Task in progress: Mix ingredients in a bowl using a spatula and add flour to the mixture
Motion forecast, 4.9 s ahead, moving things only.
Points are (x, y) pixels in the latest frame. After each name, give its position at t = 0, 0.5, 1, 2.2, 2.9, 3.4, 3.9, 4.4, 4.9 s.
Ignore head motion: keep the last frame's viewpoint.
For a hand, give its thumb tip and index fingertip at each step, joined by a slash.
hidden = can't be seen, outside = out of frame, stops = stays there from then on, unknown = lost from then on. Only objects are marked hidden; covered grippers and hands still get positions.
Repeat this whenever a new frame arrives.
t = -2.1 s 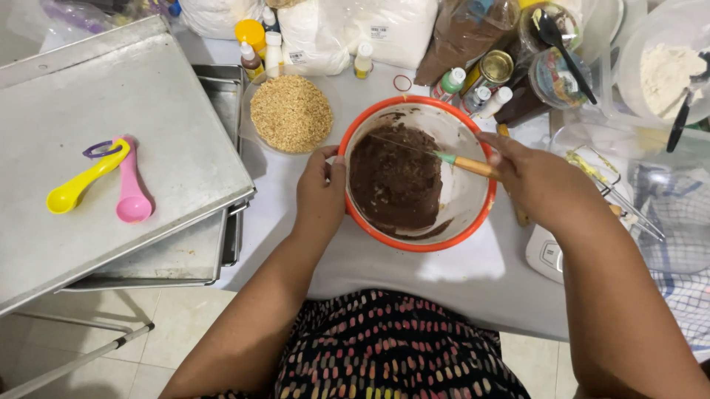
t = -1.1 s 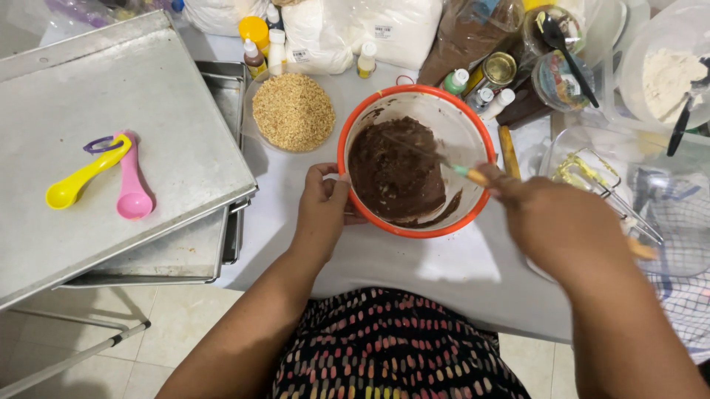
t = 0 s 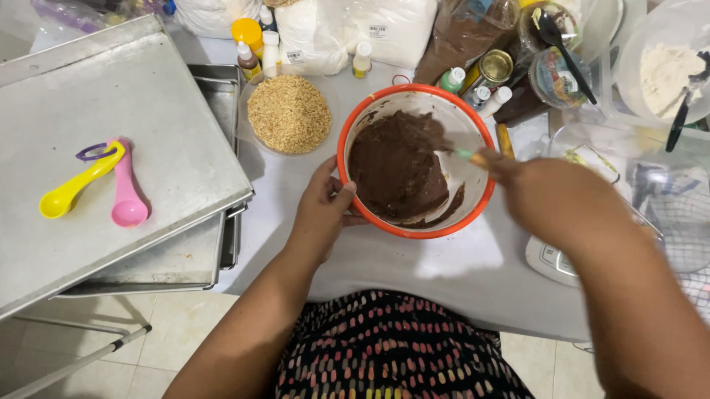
green spatula with wooden handle: (513, 174) (472, 210) (533, 164) (464, 208) stops
translucent plastic flour jug: (667, 62) (667, 62) (667, 62) (667, 62) (563, 68) (458, 74) (392, 76) (383, 80) (364, 83)
metal spoon with black handle: (687, 100) (687, 100) (687, 100) (687, 100) (687, 100) (687, 100) (432, 121) (459, 82) (422, 136)
left hand: (353, 183)/(344, 154) (352, 181)/(343, 151) (339, 179)/(332, 146) (327, 175)/(318, 149) (304, 169)/(299, 141) (405, 125)/(397, 98) (367, 122)/(348, 88) (348, 105)/(339, 84) (338, 95)/(325, 91)
right hand: (531, 188)/(480, 153) (470, 213)/(439, 199) (545, 174)/(522, 149) outside unknown

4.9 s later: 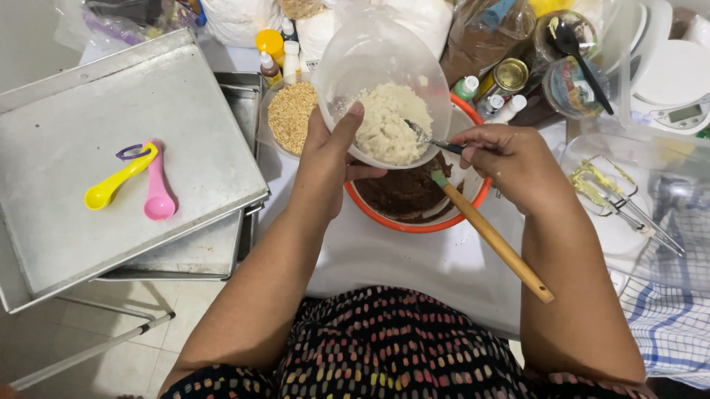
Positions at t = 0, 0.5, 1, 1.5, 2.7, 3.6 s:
translucent plastic flour jug: (382, 92) (329, 78) (309, 77) (326, 80) (375, 112) (308, 75)
metal spoon with black handle: (438, 143) (467, 135) (475, 130) (487, 127) (431, 162) (474, 125)
left hand: (355, 106)/(343, 100) (307, 107)/(292, 88) (290, 110)/(274, 90) (302, 109)/(287, 89) (350, 118)/(340, 117) (280, 102)/(268, 82)
right hand: (469, 156)/(456, 143) (488, 142)/(484, 130) (495, 140)/(489, 129) (511, 143)/(501, 137) (448, 160)/(444, 151) (498, 123)/(493, 115)

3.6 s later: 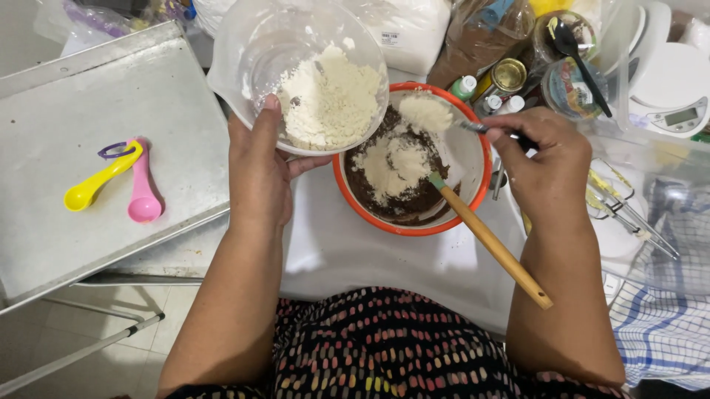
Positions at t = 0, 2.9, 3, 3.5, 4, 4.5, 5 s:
white mixing bowl with orange rim: (412, 158) (412, 158) (412, 158) (421, 153) (417, 146) stops
green spatula with wooden handle: (469, 219) (469, 219) (469, 219) (493, 199) (523, 178) (499, 205) (462, 232)
translucent plastic flour jug: (302, 73) (703, 78) stops
metal spoon with black handle: (472, 126) outside stops
left hand: (271, 101)/(260, 80) (347, 136)/(348, 128) (352, 127)/(353, 128) (364, 119)/(364, 106) (360, 113)/(360, 98) (359, 113)/(365, 103) (350, 111)/(355, 102)
right hand: (497, 125)/(492, 117) (694, 148)/(681, 128) (544, 195)/(527, 172) (490, 207)/(494, 182) (542, 192)/(518, 155) (500, 221)/(491, 181) (460, 242)/(457, 226)

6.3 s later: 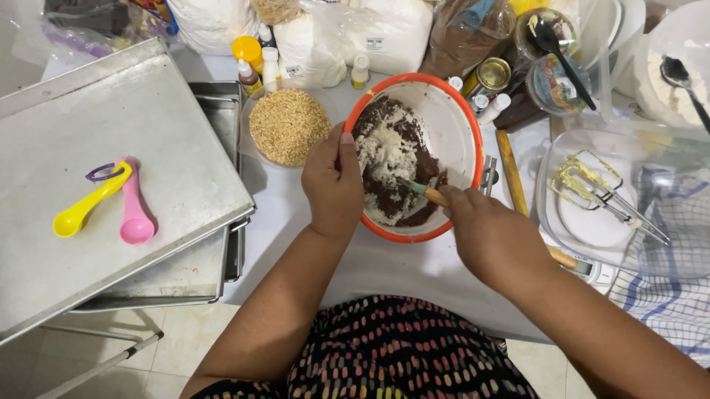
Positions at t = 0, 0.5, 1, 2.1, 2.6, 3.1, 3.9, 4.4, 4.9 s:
green spatula with wooden handle: (466, 211) (453, 202) (469, 196) (458, 200) (500, 198) (459, 169) (520, 166) (508, 156) (517, 191)
left hand: (346, 134)/(347, 119) (343, 138)/(344, 124) (339, 136)/(342, 123) (341, 135)/(336, 127) (336, 137)/(337, 129) (338, 135)/(333, 126) (342, 114)/(347, 102) (344, 118)/(350, 105) (348, 118)/(353, 107)
right hand: (450, 215)/(446, 194) (436, 201)/(432, 185) (464, 194)/(456, 182) (464, 209)/(458, 199) (483, 195)/(487, 211) (456, 173)/(449, 166) (512, 175)/(476, 146) (511, 169)/(473, 133) (498, 200)/(480, 185)

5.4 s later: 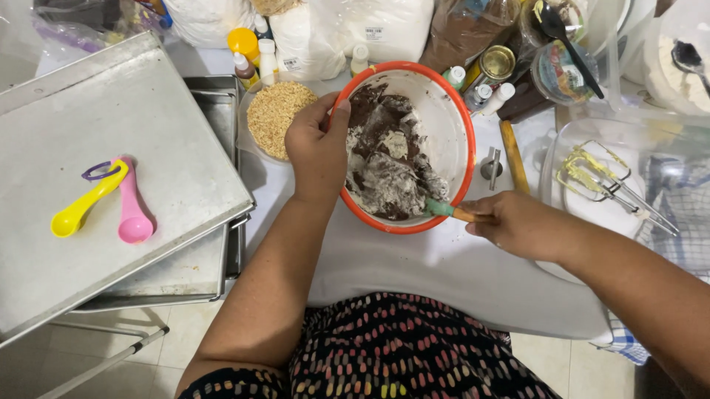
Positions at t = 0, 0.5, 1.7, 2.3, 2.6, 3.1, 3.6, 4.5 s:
green spatula with wooden handle: (483, 219) (431, 224) (489, 174) (447, 184) (447, 213) (504, 172) (455, 206) (456, 195)
left hand: (345, 103)/(343, 94) (326, 107)/(331, 98) (328, 125)/(325, 110) (340, 129)/(327, 111) (328, 128)/(320, 115) (333, 140)/(334, 127) (331, 139)/(326, 126) (329, 134)/(325, 121)
right hand: (470, 230)/(460, 214) (416, 227)/(407, 210) (474, 180)/(476, 161) (441, 190)/(429, 182) (452, 216)/(430, 202) (504, 176)/(478, 165) (452, 209)/(436, 209) (453, 197)/(439, 199)

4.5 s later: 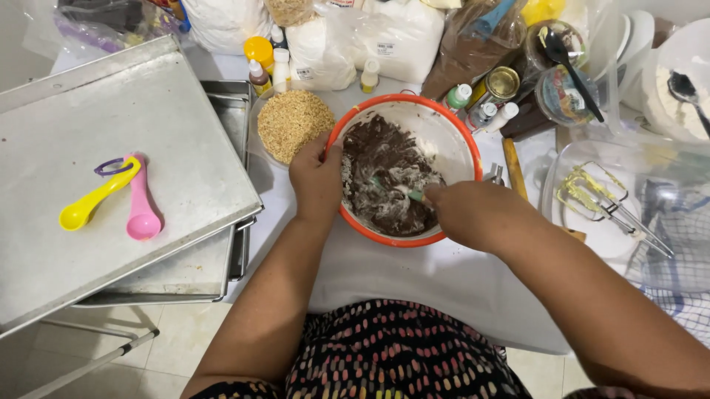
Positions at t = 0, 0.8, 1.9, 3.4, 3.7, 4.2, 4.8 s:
green spatula with wooden handle: (460, 206) (514, 119) (503, 237) (453, 223) (506, 207) (458, 218) (548, 205)
left hand: (339, 142)/(336, 129) (372, 102)/(360, 128) (373, 132)/(368, 112) (329, 147)/(331, 138) (338, 150)/(333, 141) (348, 149)/(339, 133) (341, 144)/(335, 130)
right hand: (458, 207)/(444, 209) (477, 127)/(440, 114) (486, 235)/(476, 229) (443, 228)/(435, 209) (507, 217)/(481, 183) (452, 223)/(436, 199) (529, 203)/(509, 187)

